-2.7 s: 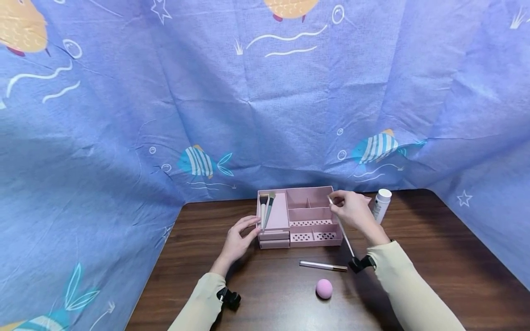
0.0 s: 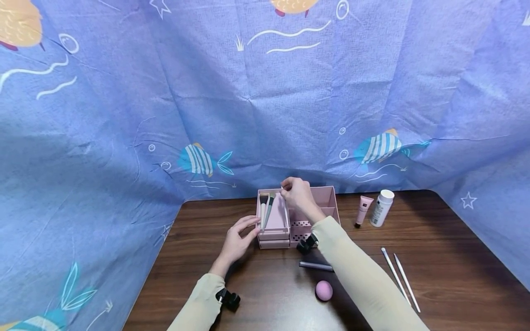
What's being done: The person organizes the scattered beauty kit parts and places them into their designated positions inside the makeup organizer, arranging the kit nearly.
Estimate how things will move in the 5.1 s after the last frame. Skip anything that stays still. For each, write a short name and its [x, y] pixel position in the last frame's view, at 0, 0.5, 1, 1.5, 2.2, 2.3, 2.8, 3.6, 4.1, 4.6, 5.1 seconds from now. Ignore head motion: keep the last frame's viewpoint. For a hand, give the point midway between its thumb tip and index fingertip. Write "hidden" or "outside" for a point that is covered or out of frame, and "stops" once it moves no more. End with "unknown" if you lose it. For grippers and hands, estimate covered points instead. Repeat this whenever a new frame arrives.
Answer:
right hand: [282, 189] [284, 191] [286, 192] [296, 196] [312, 204] [315, 204] [330, 208] [355, 219] [371, 225] [383, 235] [394, 249]

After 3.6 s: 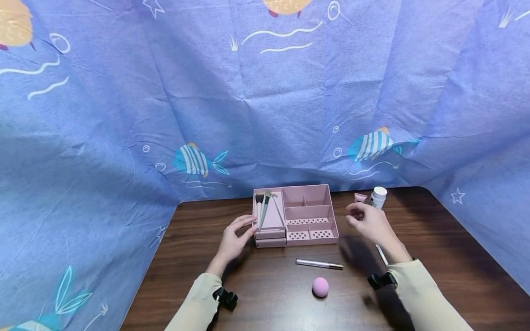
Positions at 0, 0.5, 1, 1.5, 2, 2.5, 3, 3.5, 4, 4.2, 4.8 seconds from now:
white fine-tipped makeup brush: [399, 271] [399, 271] [399, 271] [399, 271] [399, 271] [403, 274] [402, 273] [399, 266] [390, 261] [385, 258] [363, 244]
right hand: [350, 216] [365, 221] [377, 230] [387, 244] [391, 252] [395, 256] [395, 256] [390, 248] [381, 240] [376, 237] [357, 225]

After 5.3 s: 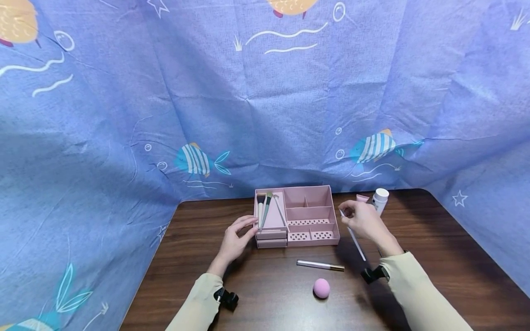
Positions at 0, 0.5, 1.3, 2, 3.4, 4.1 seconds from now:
white fine-tipped makeup brush: [354, 236] [336, 227] [316, 216] [304, 214] [274, 214] [273, 214]
right hand: [344, 215] [329, 205] [306, 195] [294, 192] [277, 193] [280, 193]

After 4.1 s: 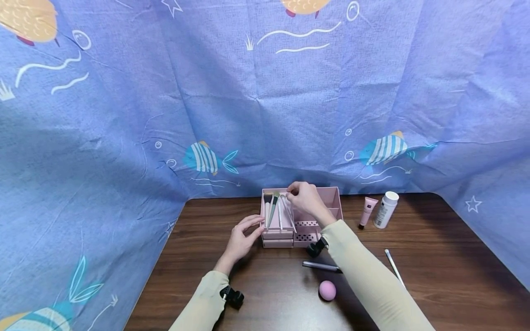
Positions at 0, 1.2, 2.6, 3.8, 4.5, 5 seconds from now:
right hand: [287, 194] [303, 196] [364, 228] [388, 248] [387, 255] [390, 257]

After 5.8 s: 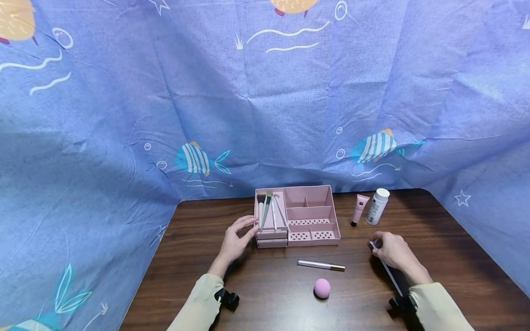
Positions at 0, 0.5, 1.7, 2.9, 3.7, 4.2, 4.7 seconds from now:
pale lavender makeup brush: [387, 268] [376, 261] [323, 229] [285, 215] [276, 214] stops
right hand: [376, 249] [364, 240] [315, 209] [277, 193] [273, 193] [276, 194] [287, 201]

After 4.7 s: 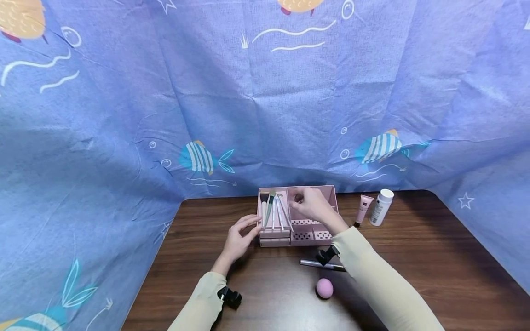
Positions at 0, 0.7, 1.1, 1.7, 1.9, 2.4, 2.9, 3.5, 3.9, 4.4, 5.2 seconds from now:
right hand: [290, 201] [309, 215] [318, 222] [325, 234] [328, 238] [331, 255] [329, 263] [330, 266] [329, 266] [332, 267] [332, 257]

